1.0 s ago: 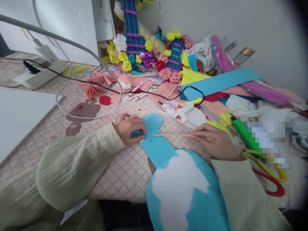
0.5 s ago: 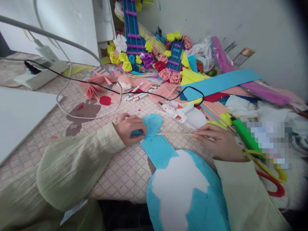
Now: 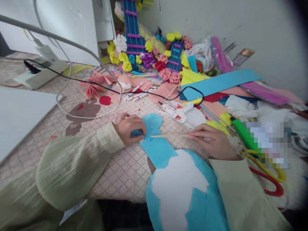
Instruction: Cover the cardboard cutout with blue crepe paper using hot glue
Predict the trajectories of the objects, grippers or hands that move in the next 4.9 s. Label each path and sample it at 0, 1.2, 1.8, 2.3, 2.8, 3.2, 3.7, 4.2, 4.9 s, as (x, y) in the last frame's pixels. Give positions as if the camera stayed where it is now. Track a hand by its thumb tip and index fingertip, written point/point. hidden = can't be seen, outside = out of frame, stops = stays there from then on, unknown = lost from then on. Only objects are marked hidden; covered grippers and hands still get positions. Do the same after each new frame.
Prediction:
thin wooden stick: (172, 136) (181, 127) (220, 122) hidden hidden hidden hidden hidden hidden
white hot glue gun: (176, 113) (176, 113) (176, 113) (176, 113) (176, 113) (182, 112) (195, 120) (194, 134) (192, 138)
left hand: (144, 136)/(144, 135) (148, 137)/(144, 136) (151, 140)/(145, 135) (142, 139)/(144, 136) (149, 137)/(148, 130) (151, 135)/(148, 130) (149, 132)/(148, 130) (147, 132)/(147, 130) (150, 128)/(148, 130)
right hand: (191, 137)/(188, 135) (202, 133)/(198, 132) (232, 133)/(227, 129) (221, 124)/(211, 118) (189, 111)/(175, 107) (191, 110)/(182, 103) (193, 117)/(192, 115) (195, 127)/(190, 127) (193, 130)/(187, 131)

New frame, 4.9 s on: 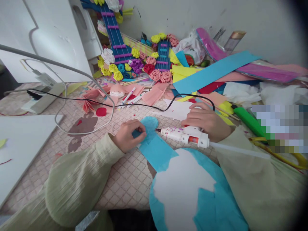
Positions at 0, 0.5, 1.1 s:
white hot glue gun: (187, 136) (188, 137) (179, 143)
right hand: (187, 127)/(183, 129) (188, 129)/(183, 130) (181, 137)/(176, 135)

